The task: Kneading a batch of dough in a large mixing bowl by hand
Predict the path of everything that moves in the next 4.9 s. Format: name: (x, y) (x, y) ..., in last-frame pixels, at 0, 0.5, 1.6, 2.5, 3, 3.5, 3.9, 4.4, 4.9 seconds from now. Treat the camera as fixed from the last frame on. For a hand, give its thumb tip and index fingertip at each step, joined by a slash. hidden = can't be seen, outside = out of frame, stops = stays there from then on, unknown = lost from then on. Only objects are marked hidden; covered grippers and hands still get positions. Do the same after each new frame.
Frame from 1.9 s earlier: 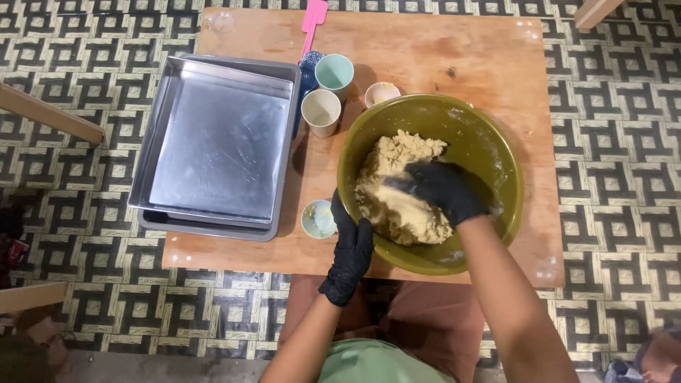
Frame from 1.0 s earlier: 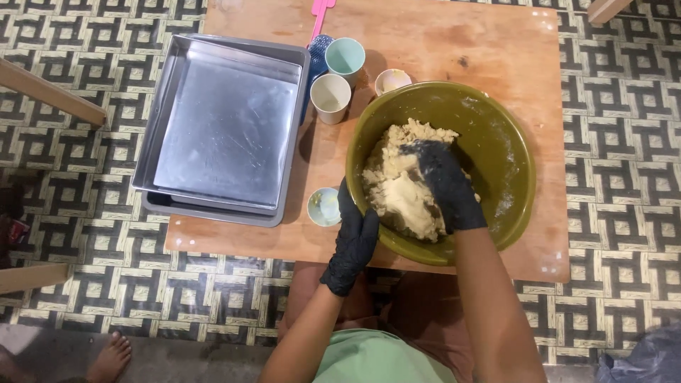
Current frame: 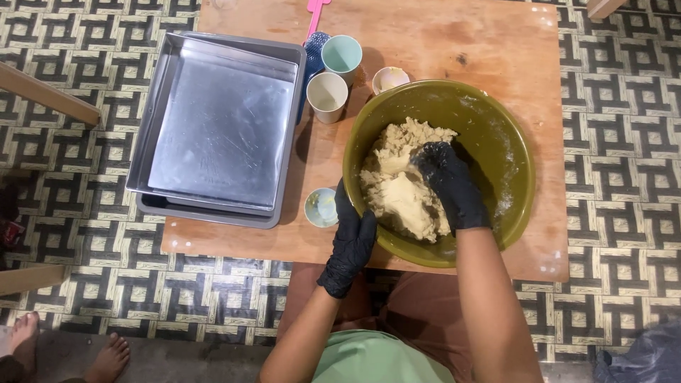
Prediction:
pale yellow dough: (408, 181) (409, 178) (415, 180) (413, 181) (412, 177) (419, 175) (419, 174) (415, 174) (413, 180)
right hand: (419, 148)/(425, 144) (413, 146)/(421, 148) (364, 162)/(371, 149) (400, 223)/(387, 176) (400, 190)/(384, 174) (394, 212)/(391, 192) (375, 192)/(376, 176) (405, 232)/(384, 179) (412, 184)/(399, 166)

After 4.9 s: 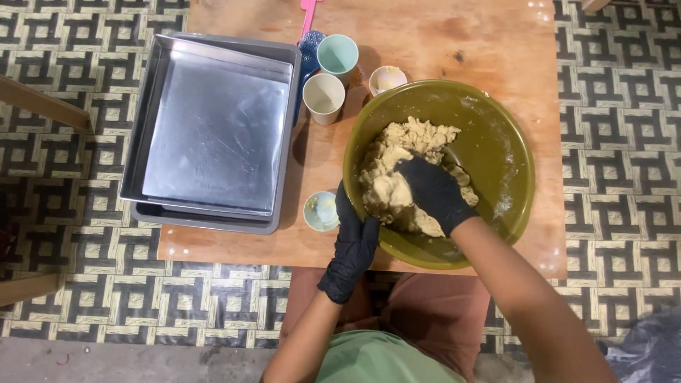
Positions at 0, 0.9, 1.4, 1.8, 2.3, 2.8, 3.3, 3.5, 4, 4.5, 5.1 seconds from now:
pale yellow dough: (413, 177) (415, 170) (407, 173) (416, 176) (414, 191) (416, 189) (411, 193) (411, 190) (424, 181) (419, 184) (416, 181)
right hand: (411, 181)/(398, 163) (411, 128)/(412, 113) (393, 126)/(395, 131) (393, 207)/(383, 175) (419, 137)/(402, 124) (384, 234)/(367, 194) (404, 180)/(390, 163) (408, 172)/(398, 152) (357, 199)/(368, 192) (381, 178)/(371, 142) (389, 193)/(362, 158)

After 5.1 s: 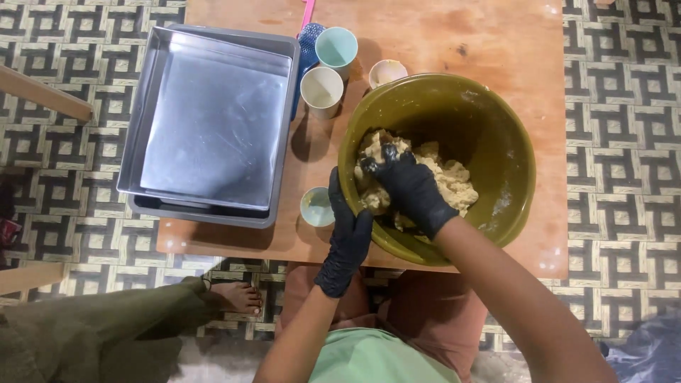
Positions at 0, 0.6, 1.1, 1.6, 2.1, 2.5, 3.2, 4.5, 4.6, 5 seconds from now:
pale yellow dough: (416, 181) (407, 182) (404, 180) (407, 193) (411, 199) (411, 192) (412, 193) (417, 193) (417, 196) (411, 192)
right hand: (388, 193)/(361, 158) (388, 181)/(385, 145) (391, 141)/(392, 121) (381, 210)/(375, 168) (414, 230)/(412, 202) (403, 192)/(399, 166) (410, 148)/(402, 132) (401, 193)/(393, 178) (396, 178)/(391, 163) (380, 183)/(379, 153)

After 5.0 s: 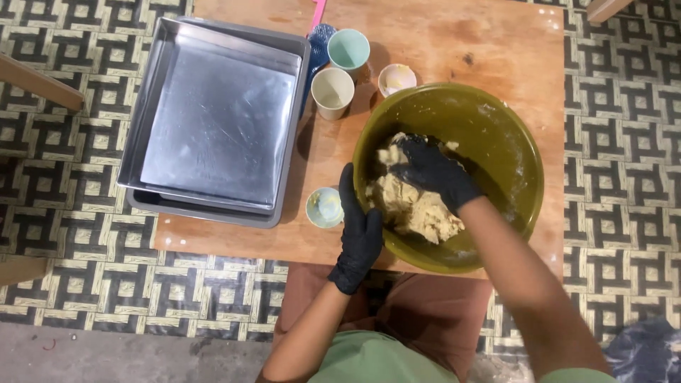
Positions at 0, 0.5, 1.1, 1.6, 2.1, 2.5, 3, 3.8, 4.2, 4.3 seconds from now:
pale yellow dough: (417, 193) (425, 179) (423, 182) (423, 176) (419, 189) (422, 182) (417, 183) (423, 184) (429, 191) (428, 191)
right hand: (387, 183)/(387, 152) (385, 187)/(387, 183) (384, 217)/(376, 186) (378, 173)/(382, 160) (395, 204)/(389, 162) (434, 159)/(435, 129) (426, 170)/(446, 149) (408, 197)/(409, 161) (458, 201)/(459, 159) (452, 196)/(462, 160)

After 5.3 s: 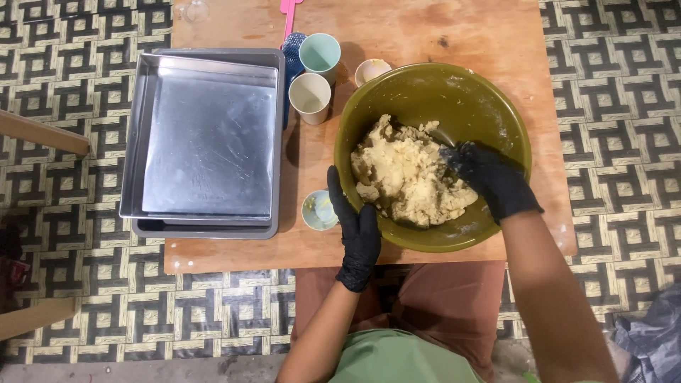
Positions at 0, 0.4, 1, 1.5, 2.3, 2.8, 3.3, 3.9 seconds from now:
pale yellow dough: (409, 173) (407, 175) (398, 170) (401, 168) (399, 173) (403, 164) (402, 160) (399, 156)
right hand: (458, 152)/(455, 147) (461, 151)/(443, 148) (433, 192)/(434, 157) (412, 222)/(409, 155) (403, 161)/(414, 135) (443, 201)/(438, 194) (414, 169)/(408, 169) (416, 169)/(414, 169)

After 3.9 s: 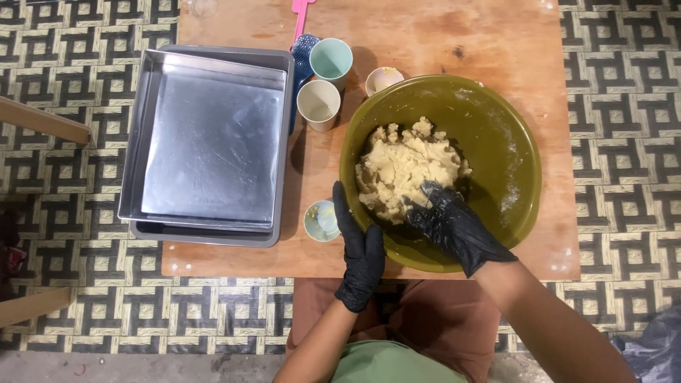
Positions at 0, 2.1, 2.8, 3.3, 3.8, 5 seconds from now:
large olive green mixing bowl: (441, 172) (433, 173) (432, 182) (432, 180) (433, 181) (430, 190)
left hand: (375, 219)/(332, 188) (366, 227)/(334, 192) (369, 230)/(324, 198) stops
right hand: (428, 187)/(424, 184) (370, 175)/(372, 167) (422, 217)/(389, 163) (416, 170)/(405, 153) (367, 215)/(360, 181) (393, 225)/(388, 171)

